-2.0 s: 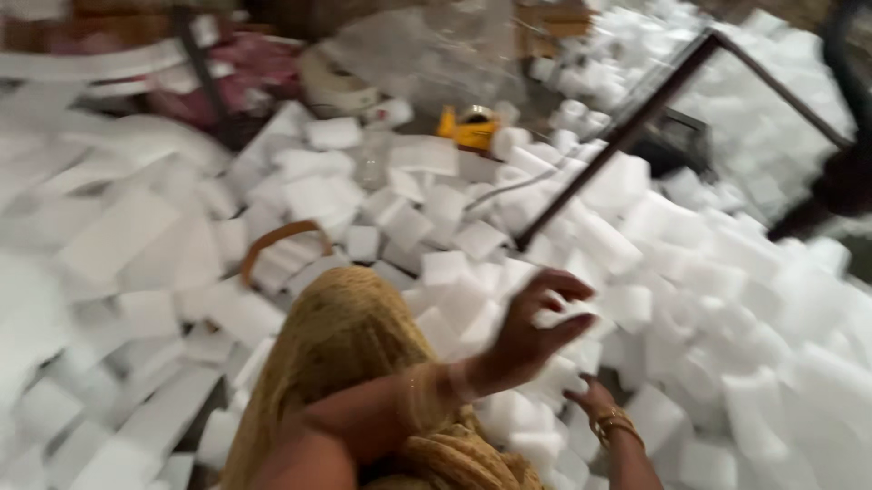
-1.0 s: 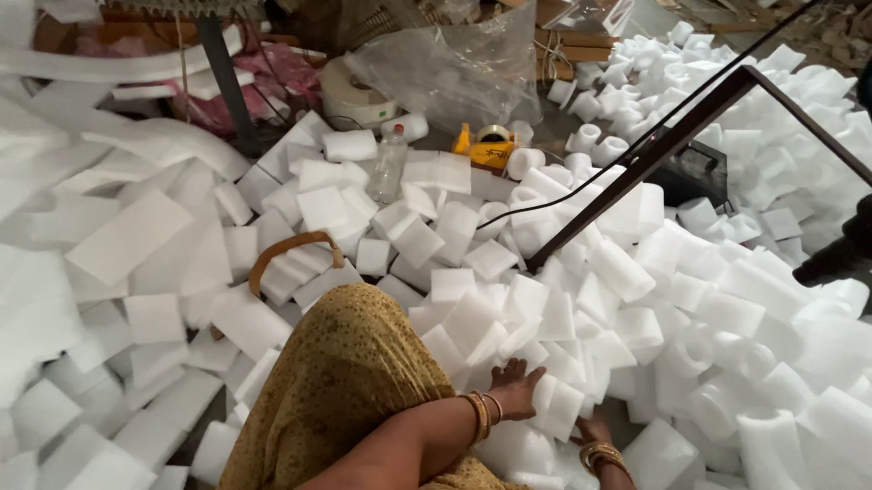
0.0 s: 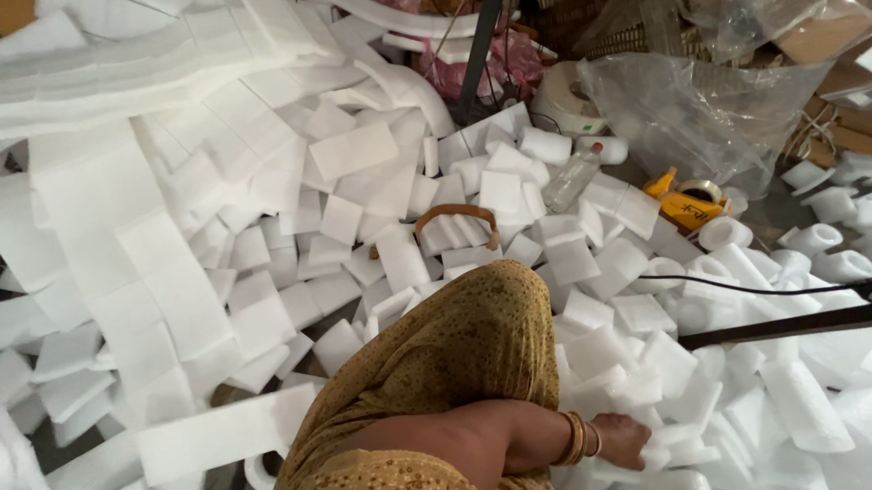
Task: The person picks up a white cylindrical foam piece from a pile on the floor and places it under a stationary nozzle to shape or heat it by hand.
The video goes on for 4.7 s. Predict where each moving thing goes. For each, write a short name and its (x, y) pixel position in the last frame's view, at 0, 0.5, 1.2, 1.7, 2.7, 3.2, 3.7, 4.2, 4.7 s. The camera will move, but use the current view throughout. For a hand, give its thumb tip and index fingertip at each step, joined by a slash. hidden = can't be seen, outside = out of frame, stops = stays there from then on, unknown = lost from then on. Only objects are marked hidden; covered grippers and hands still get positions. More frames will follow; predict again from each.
white foam tube: hidden hidden (797, 467) outside outside outside outside outside outside
flat white foam square: hidden (679, 387) (721, 449) (737, 469) outside outside outside outside outside
left hand: (642, 468)/(637, 447) (689, 432)/(670, 423) (722, 417)/(731, 419) (725, 422)/(735, 427) outside outside outside outside outside
right hand: (701, 489)/(713, 446) (730, 478)/(753, 426) (736, 448)/(857, 471) (775, 481)/outside outside outside outside outside outside

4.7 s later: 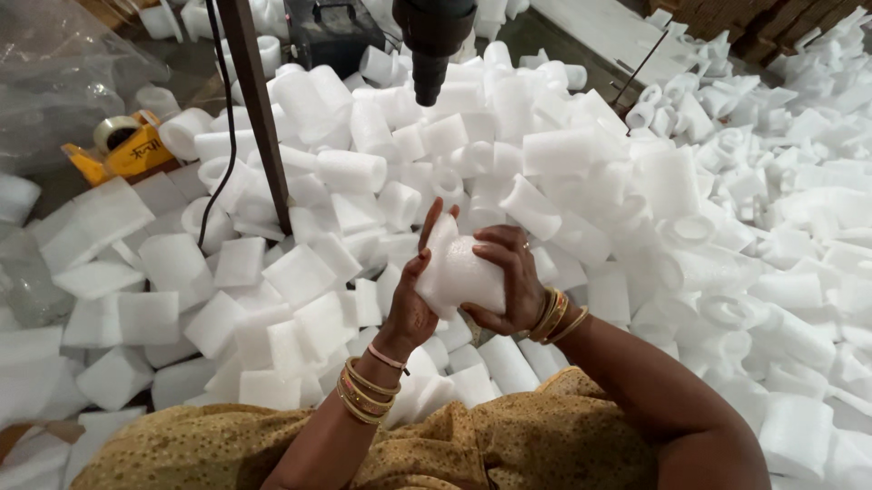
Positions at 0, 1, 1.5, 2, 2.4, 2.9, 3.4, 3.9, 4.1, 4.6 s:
white foam tube: (476, 275) (466, 289) (450, 288) (499, 333) hidden hidden hidden hidden hidden hidden
flat white foam square: (436, 265) (431, 284) (417, 291) (492, 362) hidden hidden hidden hidden hidden hidden
flat white foam square: hidden hidden hidden hidden hidden (317, 262) (377, 267) (377, 254) (368, 251) (380, 257)
left hand: (414, 245)/(438, 201) (421, 250)/(445, 226) (426, 255)/(446, 244) (323, 245)/(306, 240) (333, 274)/(290, 252) (347, 275)/(295, 248) (345, 251)/(378, 245) (353, 233)/(385, 217) (340, 230)/(388, 217) (346, 225)/(406, 219)
right hand: (462, 303)/(478, 245) (464, 312)/(469, 253) (463, 297)/(444, 243) (494, 309)/(482, 297) (489, 175)/(492, 161) (429, 314)/(436, 303) (447, 339)/(457, 309) (403, 243)/(415, 199) (389, 278)/(387, 221) (396, 268)/(416, 209)

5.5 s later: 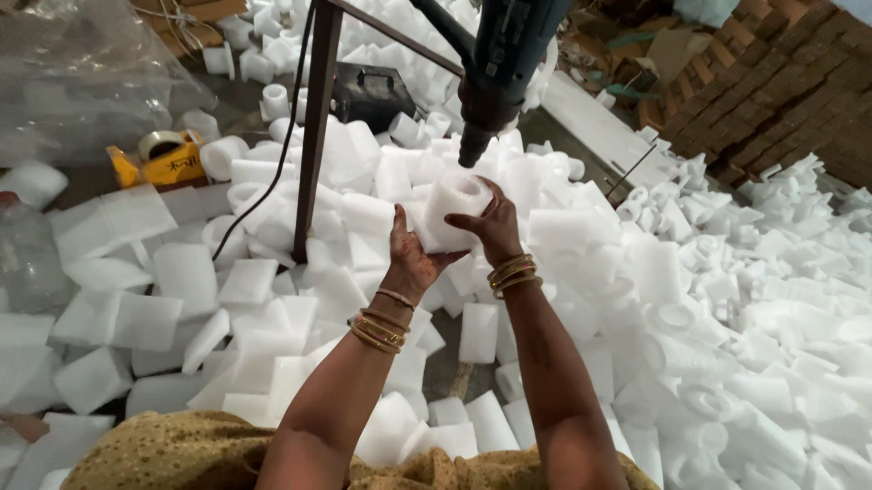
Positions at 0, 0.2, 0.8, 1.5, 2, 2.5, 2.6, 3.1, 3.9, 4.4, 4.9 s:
white foam tube: (458, 207) (463, 189) (458, 186) (473, 290) (508, 319) (495, 334) (496, 330) (496, 316) (484, 334) (486, 322) (461, 300)
flat white foam square: (428, 229) (432, 214) (425, 209) (435, 283) (471, 309) (454, 334) (454, 328) (461, 309) (452, 323) (449, 315) (425, 297)
left hand: (393, 204)/(447, 201) (397, 190)/(449, 190) (388, 189)/(443, 189) (394, 252)/(438, 224) (443, 292)/(472, 241) (440, 290)/(462, 243) (438, 290)/(453, 239) (430, 280)/(448, 240) (441, 275)/(474, 264) (454, 286)/(465, 254) (409, 263)/(409, 232)
right hand: (446, 219)/(468, 177) (452, 203)/(477, 161) (449, 198)/(473, 160) (475, 326)/(486, 253) (502, 352)/(521, 286) (499, 347)/(504, 273) (505, 327)/(505, 262) (511, 295)/(496, 258) (486, 367)/(487, 309) (504, 344)/(505, 275) (475, 296)/(471, 278)

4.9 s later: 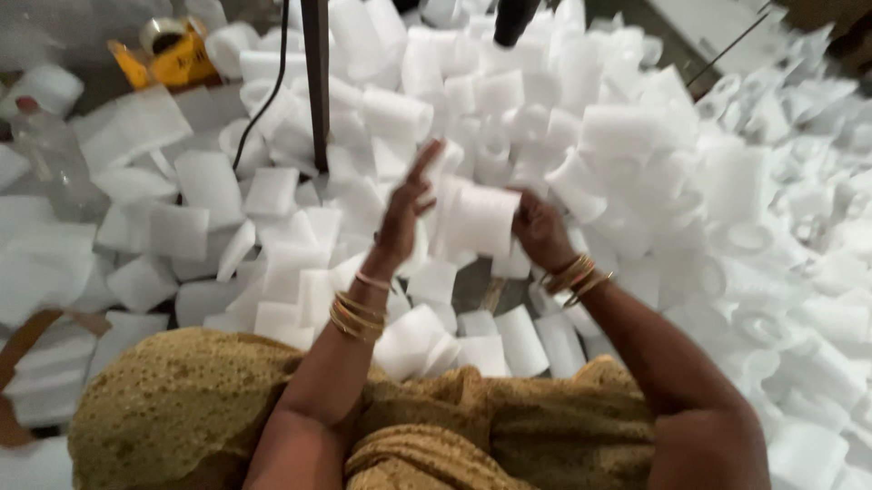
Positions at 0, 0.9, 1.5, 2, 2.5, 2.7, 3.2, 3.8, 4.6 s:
white foam tube: hidden hidden (462, 246) (472, 242) (466, 211) (464, 208) (476, 200) (469, 171) (497, 89)
flat white foam square: hidden (366, 205) (366, 205) (387, 221) (432, 229) (428, 227) (434, 230) (445, 206) (464, 130)
left hand: (423, 181)/(426, 143) (406, 241)/(387, 222) (393, 254)/(399, 230) (386, 226)/(371, 192) (418, 204)/(428, 181) (407, 198)/(430, 182) (405, 197)/(450, 187) (415, 175)/(460, 166) (427, 96)/(473, 86)
right hand: (503, 218)/(500, 197) (484, 221)/(490, 225) (454, 255)/(464, 246) (469, 240)/(473, 224) (452, 238)/(481, 172) (451, 239)/(495, 166) (453, 216)/(522, 162) (454, 186)/(488, 133) (486, 100)/(522, 44)

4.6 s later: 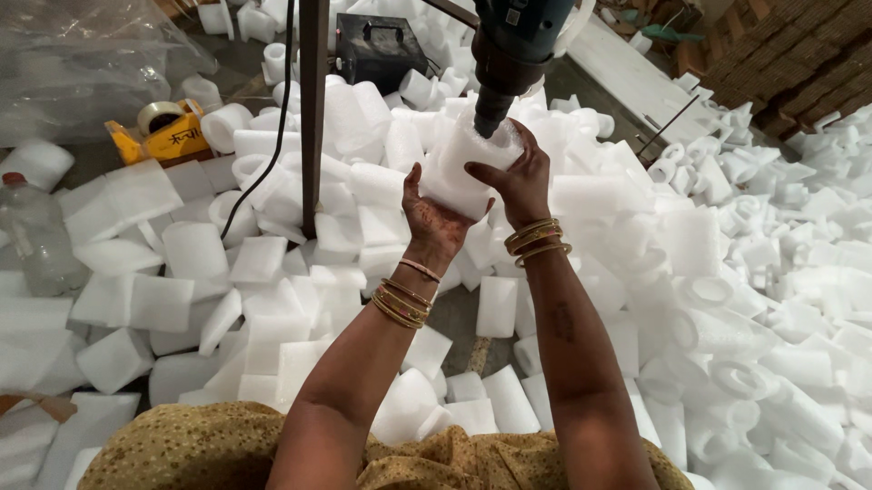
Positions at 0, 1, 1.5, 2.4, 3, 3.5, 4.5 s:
white foam tube: (477, 157) (519, 286) (523, 308) (498, 315) (456, 298) (461, 317) hidden
flat white foam square: (447, 191) (470, 279) (470, 296) (450, 302) (413, 296) (432, 329) hidden
left hand: (414, 165)/(454, 153) (466, 285)/(478, 211) (456, 299)/(498, 223) (454, 272)/(482, 217) (428, 254)/(441, 227) (380, 244)/(384, 236) (423, 312)/(410, 281)
right hand: (468, 168)/(496, 119) (505, 325)/(543, 248) (511, 346)/(553, 279) (495, 340)/(517, 274) (475, 297)/(465, 261) (474, 305)/(473, 302) (448, 359)/(449, 351)

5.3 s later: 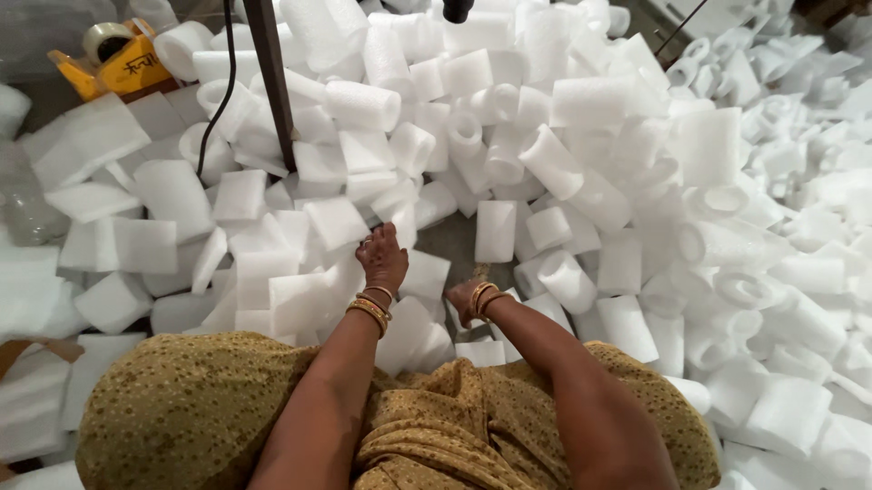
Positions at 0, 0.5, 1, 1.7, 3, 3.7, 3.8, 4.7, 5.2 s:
white foam tube: (461, 308) (461, 284) (512, 179) (521, 207) (493, 187) (487, 167) (483, 149) (468, 63) (472, 77)
flat white foam square: hidden (404, 225) (446, 199) (449, 182) (446, 211) (439, 195) (438, 179) (433, 112) (436, 121)
left hand: (404, 251)/(394, 227) (408, 253)/(405, 232) (430, 197)/(418, 179) (430, 177)/(466, 161) (420, 180)/(468, 167) (396, 164)/(458, 149) (391, 148)/(456, 133) (377, 85)/(437, 74) (384, 92)/(445, 81)
right hand: (472, 326)/(457, 301) (465, 296)/(458, 262) (501, 183)/(525, 142) (513, 246)/(555, 161) (466, 211)/(517, 120) (459, 188)/(494, 117) (456, 171)/(489, 102) (448, 82)/(480, 17) (450, 96)/(484, 35)

